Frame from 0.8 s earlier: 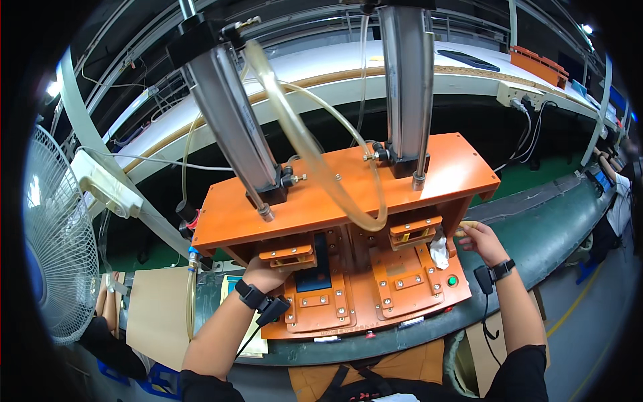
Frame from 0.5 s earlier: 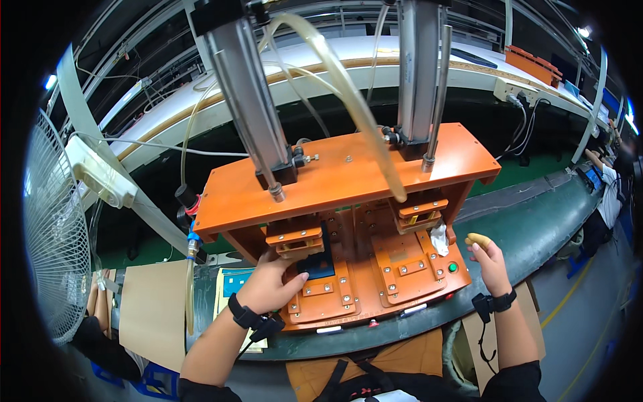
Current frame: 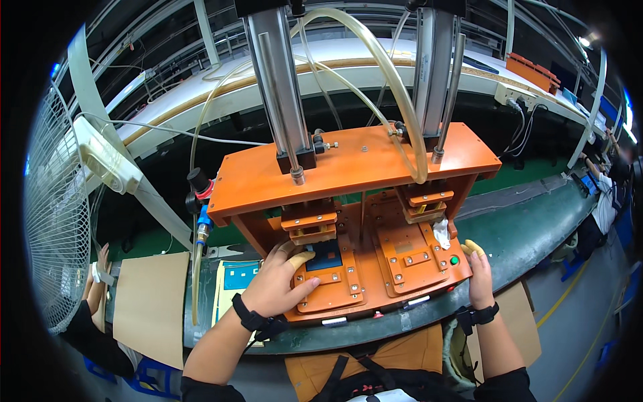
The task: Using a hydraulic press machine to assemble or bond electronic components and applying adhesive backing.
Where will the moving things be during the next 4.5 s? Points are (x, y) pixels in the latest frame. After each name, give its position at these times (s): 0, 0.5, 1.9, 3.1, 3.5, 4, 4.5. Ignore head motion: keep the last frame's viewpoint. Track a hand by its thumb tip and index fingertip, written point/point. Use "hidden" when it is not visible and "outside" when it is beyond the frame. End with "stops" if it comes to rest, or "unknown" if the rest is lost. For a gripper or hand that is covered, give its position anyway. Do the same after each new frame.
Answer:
black plastic phone frame: hidden hidden hidden (514, 220) (464, 287) (369, 291) (325, 274)
left hand: (313, 282)/(311, 256) (267, 305)/(262, 289) (250, 311)/(255, 292) (257, 306)/(263, 287) (285, 344)/(263, 318) (362, 370)/(365, 334) (309, 306)/(317, 264)
right hand: (473, 253)/(466, 243) (464, 259)/(462, 244) (486, 211)/(477, 204) (516, 241)/(501, 236) (470, 353)/(429, 326) (403, 348)/(349, 336) (401, 343)/(368, 333)

